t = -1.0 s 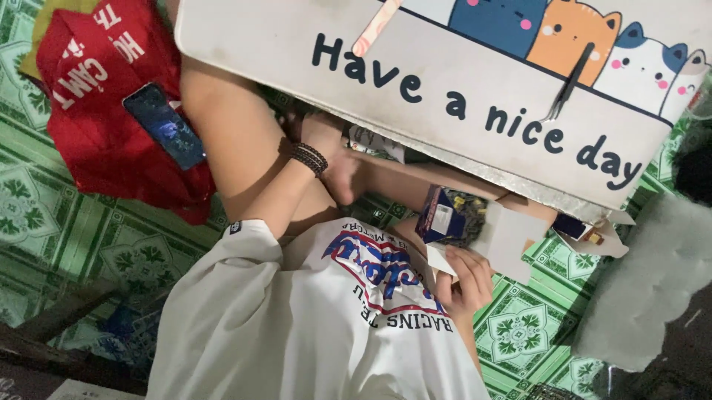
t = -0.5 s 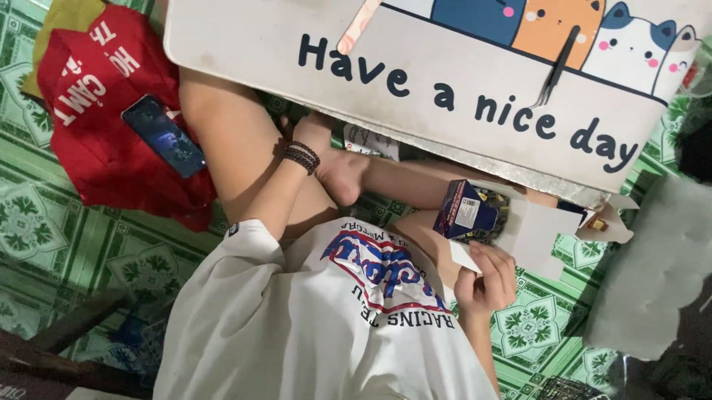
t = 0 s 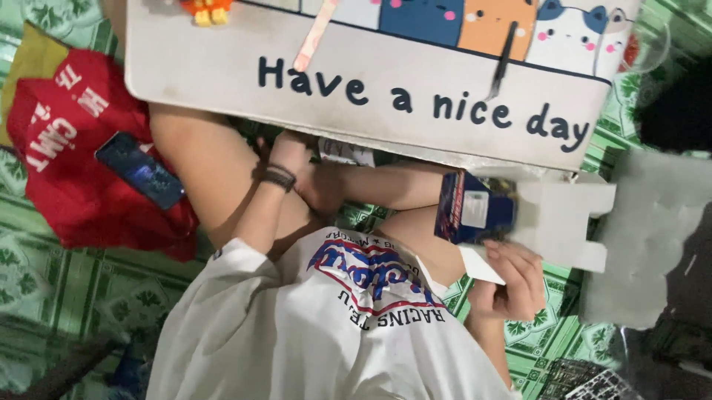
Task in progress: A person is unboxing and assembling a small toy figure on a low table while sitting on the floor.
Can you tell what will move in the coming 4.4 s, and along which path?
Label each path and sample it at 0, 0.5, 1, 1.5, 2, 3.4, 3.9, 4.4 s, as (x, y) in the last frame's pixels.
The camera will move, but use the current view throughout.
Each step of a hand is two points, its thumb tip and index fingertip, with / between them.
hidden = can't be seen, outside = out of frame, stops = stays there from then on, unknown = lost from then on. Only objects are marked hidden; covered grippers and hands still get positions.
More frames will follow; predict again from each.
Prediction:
open blue cardboard toy box with white flaps: (492, 211) (459, 158) (489, 142) (491, 138) (496, 131) (474, 141) (425, 137) (412, 152)
left hand: (310, 147)/(306, 147) (464, 195)/(473, 202) (334, 176)/(333, 175) (332, 155)/(322, 157) (349, 155)/(347, 145) (486, 124)/(490, 112) (315, 168)/(327, 178) (336, 156)/(333, 157)
right hand: (495, 259)/(484, 254) (441, 229)/(425, 227) (485, 196)/(477, 194) (489, 190)/(481, 185) (493, 184)/(485, 181) (424, 181)/(402, 171) (418, 192)/(397, 185) (408, 205)/(407, 201)

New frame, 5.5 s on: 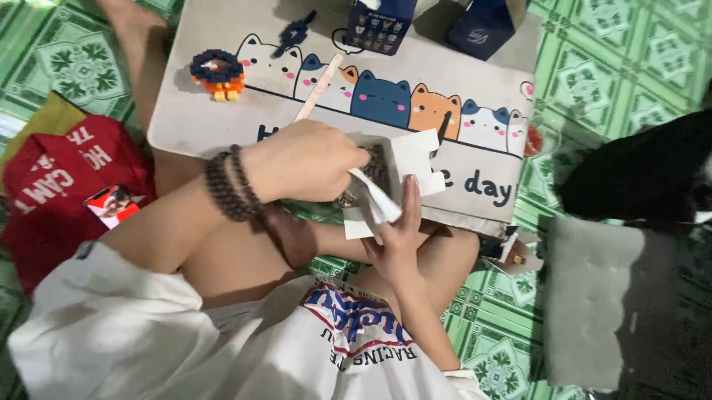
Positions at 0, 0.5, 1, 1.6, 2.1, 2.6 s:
open blue cardboard toy box with white flaps: (384, 176) (396, 164) (372, 160) (361, 183) (376, 183) (388, 195)
folded white instruction sheet: (376, 197) (372, 195) (354, 154) (345, 175) (368, 166) (377, 199)
left hand: (341, 168)/(346, 171) (360, 165)/(358, 168) (380, 242)/(373, 200) (347, 220)/(350, 205) (356, 213)/(370, 204) unknown
right hand: (361, 227)/(365, 209) (371, 228)/(396, 203) (360, 230)/(376, 204) (368, 241)/(383, 223) (396, 215)/(372, 205) (391, 255)/(375, 251)

